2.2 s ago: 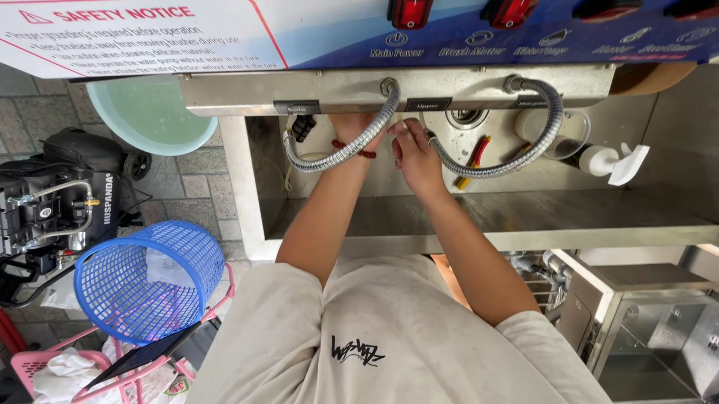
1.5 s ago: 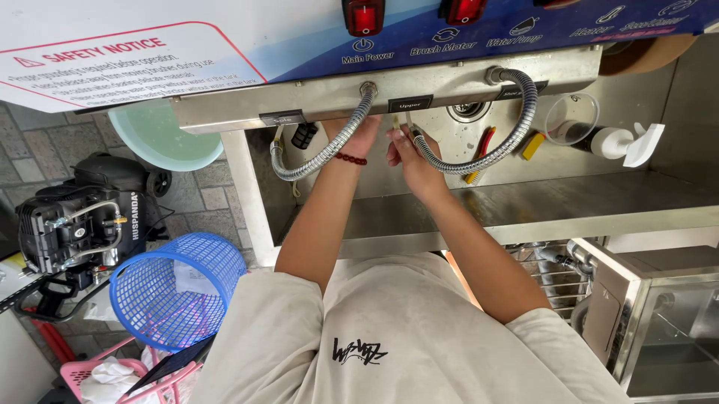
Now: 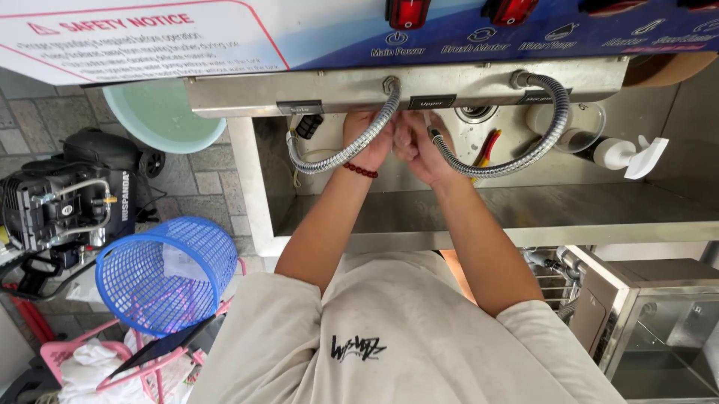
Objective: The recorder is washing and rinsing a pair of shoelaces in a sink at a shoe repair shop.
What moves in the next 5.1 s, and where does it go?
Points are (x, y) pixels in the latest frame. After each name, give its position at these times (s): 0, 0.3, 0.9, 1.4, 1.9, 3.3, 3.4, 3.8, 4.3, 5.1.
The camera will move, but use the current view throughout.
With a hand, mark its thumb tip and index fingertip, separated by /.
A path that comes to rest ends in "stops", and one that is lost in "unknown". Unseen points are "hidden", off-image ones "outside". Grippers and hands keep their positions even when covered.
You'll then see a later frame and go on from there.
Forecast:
cream shoelace: (398, 121) (401, 117) (398, 116) (401, 138) (398, 131) hidden hidden hidden (397, 118) (406, 163)
left hand: (376, 101)/(391, 102) (383, 105)/(396, 111) (370, 93)/(381, 91) (372, 90)/(373, 84) (387, 103)/(389, 97) (377, 89)/(384, 91) (373, 87)/(380, 89) (383, 91)/(388, 95) (388, 100)/(392, 97) (371, 84)/(376, 82)
right hand: (407, 112)/(410, 134) (406, 118)/(399, 128) (404, 125)/(393, 128) (397, 165)/(395, 166) (400, 152)/(394, 154) (403, 113)/(396, 118) (403, 117)/(396, 124) stops

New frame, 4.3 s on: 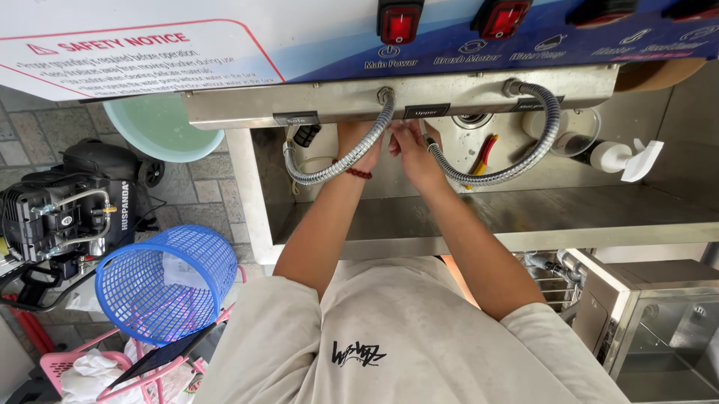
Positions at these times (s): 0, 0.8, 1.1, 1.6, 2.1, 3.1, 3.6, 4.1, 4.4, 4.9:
cream shoelace: (392, 127) (403, 171) hidden hidden hidden hidden hidden hidden (393, 138) (390, 135)
left hand: (384, 110)/(387, 106) (367, 93)/(371, 91) (354, 93)/(361, 90) (371, 104)/(384, 102) (351, 92)/(369, 86) (337, 90)/(355, 79) (381, 121)/(380, 109) (391, 142)/(399, 124) (385, 142)/(387, 133) (375, 107)/(373, 101)
right hand: (397, 126)/(391, 131) (401, 126)/(397, 131) (397, 121)/(396, 128) (398, 123)/(392, 129) (400, 122)/(394, 131) (414, 102)/(408, 102) (404, 121)/(395, 109) (413, 125)/(400, 127) (397, 148)/(388, 141) (388, 151)/(380, 154)

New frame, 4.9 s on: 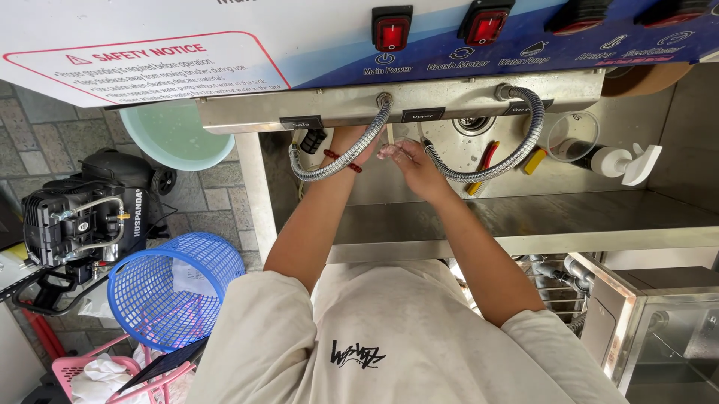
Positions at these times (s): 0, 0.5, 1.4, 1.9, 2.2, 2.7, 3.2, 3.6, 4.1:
cream shoelace: (390, 135) (388, 138) (383, 148) (388, 144) (390, 136) (397, 150) (398, 140) (402, 128) (397, 127)
left hand: (375, 108)/(373, 102) (348, 96)/(357, 91) (371, 114)/(369, 104) (357, 99)/(362, 94) (343, 96)/(364, 79) (336, 103)/(357, 82) (342, 104)/(367, 91) (336, 102)/(365, 85) (331, 100)/(362, 85)
right hand: (387, 151)/(380, 154) (389, 149)/(382, 155) (389, 174)/(382, 181) (392, 170)/(383, 179) (390, 155)/(380, 162) (397, 173)/(389, 185) (405, 139)/(396, 153) (403, 129)/(396, 145) (399, 130)/(393, 143)

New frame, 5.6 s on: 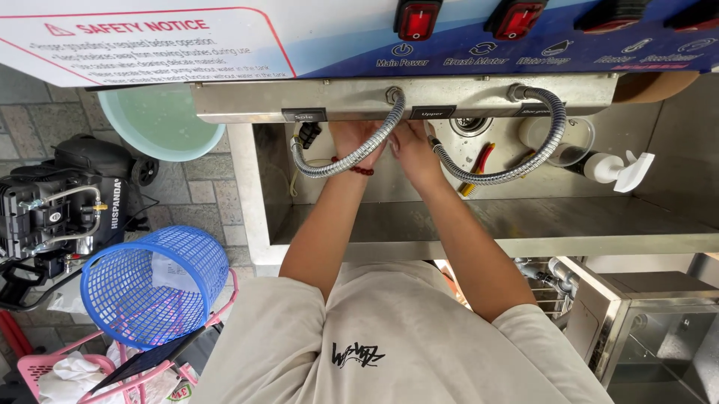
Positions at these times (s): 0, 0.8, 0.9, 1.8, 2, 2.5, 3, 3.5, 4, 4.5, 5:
left hand: (340, 96)/(367, 84) (380, 119)/(382, 114) (380, 120)/(382, 109) (387, 122)/(403, 123) (376, 106)/(390, 108) (364, 111)/(370, 109) (362, 100)/(374, 100) (373, 102)/(375, 99) (383, 109)/(385, 108) (387, 106)/(395, 110) (391, 119)/(395, 125)
right hand: (402, 118)/(398, 130) (404, 143)/(399, 157) (404, 149)/(398, 164) (401, 136)/(394, 149) (405, 130)/(396, 138) (400, 147)/(395, 164) (400, 132)/(392, 143) (401, 152)/(391, 159) (400, 152)/(393, 165) (402, 140)/(392, 153) (402, 143)/(394, 160)

